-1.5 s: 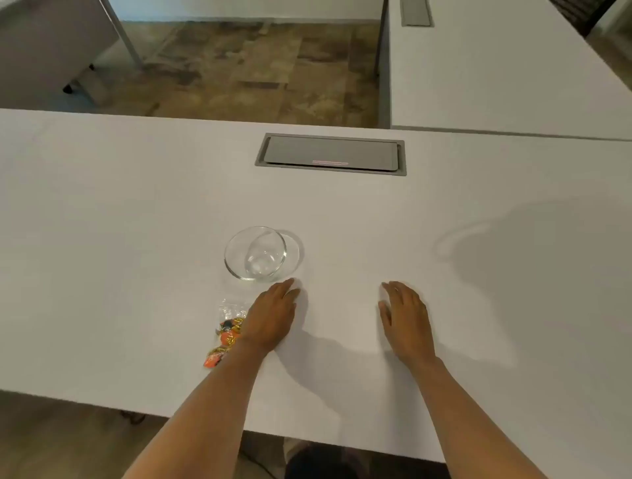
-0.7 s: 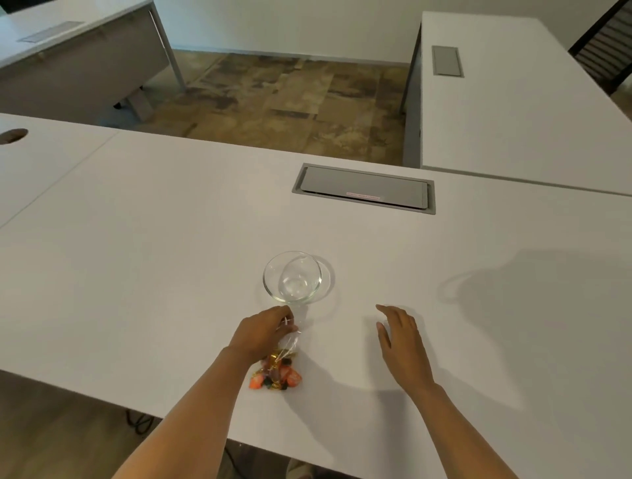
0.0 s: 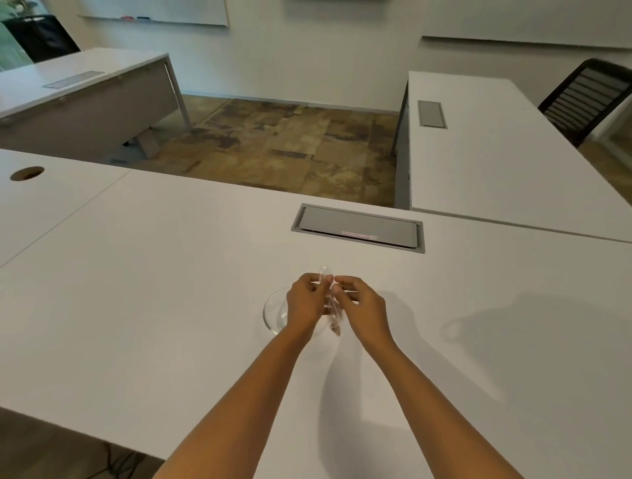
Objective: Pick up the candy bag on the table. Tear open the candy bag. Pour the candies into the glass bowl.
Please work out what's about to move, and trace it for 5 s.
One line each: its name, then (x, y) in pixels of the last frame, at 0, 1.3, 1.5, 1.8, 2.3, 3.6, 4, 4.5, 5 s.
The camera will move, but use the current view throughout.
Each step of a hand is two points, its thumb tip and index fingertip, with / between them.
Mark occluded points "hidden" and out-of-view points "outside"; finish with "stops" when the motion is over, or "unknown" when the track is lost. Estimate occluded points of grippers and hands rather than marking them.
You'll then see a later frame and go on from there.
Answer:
clear plastic candy bag: (331, 304) (331, 299) (333, 299) (332, 298) (336, 300) (336, 277) (325, 280) (313, 292) (300, 294)
orange and gold wrapped candies: (335, 324) (330, 317) (334, 318) (330, 314) (334, 316) (335, 280) (333, 289) (322, 297) (306, 300)
left hand: (327, 274)/(324, 276) (336, 270)/(331, 276) (333, 279)/(329, 278) (332, 283)/(335, 278) (327, 280)/(333, 286) (319, 253)/(329, 247) (303, 258)/(312, 254) (289, 281)/(290, 281) (276, 293)/(278, 296)
right hand: (337, 284)/(335, 277) (336, 278)/(337, 277) (336, 281)/(336, 278) (337, 282)/(338, 279) (346, 282)/(346, 284) (365, 276)/(368, 256) (359, 282)/(357, 282) (337, 277)/(331, 276) (316, 273)/(315, 270)

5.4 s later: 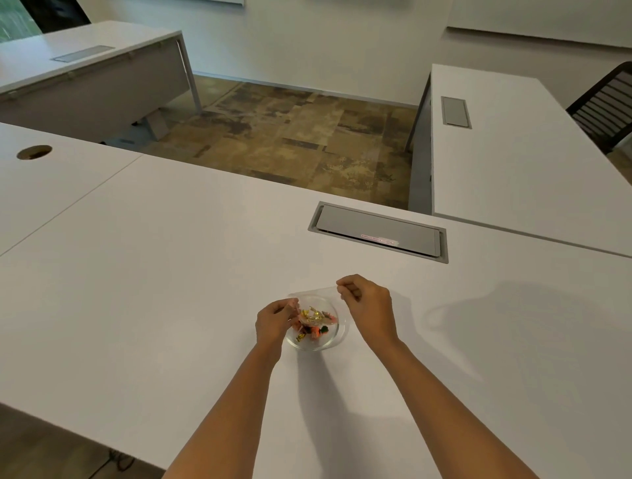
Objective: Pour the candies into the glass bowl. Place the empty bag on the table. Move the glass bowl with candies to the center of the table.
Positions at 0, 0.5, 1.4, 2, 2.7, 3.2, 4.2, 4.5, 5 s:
clear plastic candy bag: (318, 307) (317, 304) (323, 296) (340, 351) (303, 397) (302, 400) (308, 400) stops
small glass bowl: (311, 324) (311, 324) (311, 324) (311, 324) (311, 324) (311, 324) (311, 324) (314, 322) (399, 294)
orange and gold wrapped candies: (313, 325) (312, 324) (305, 334) (305, 334) (305, 334) (305, 334) (306, 332) (310, 330) (397, 302)
left hand: (296, 304)/(298, 305) (291, 306)/(296, 304) (296, 299)/(299, 296) (314, 354)/(316, 327) (266, 395)/(272, 367) (267, 398)/(269, 370) (281, 312)/(286, 309) (287, 311)/(291, 307) (375, 279)/(375, 277)
right hand: (342, 288)/(339, 282) (346, 301)/(340, 299) (356, 292)/(351, 289) (373, 345)/(367, 344) (333, 408)/(334, 389) (331, 410)/(337, 382) (302, 357)/(323, 315) (306, 355)/(333, 313) (395, 322)/(416, 287)

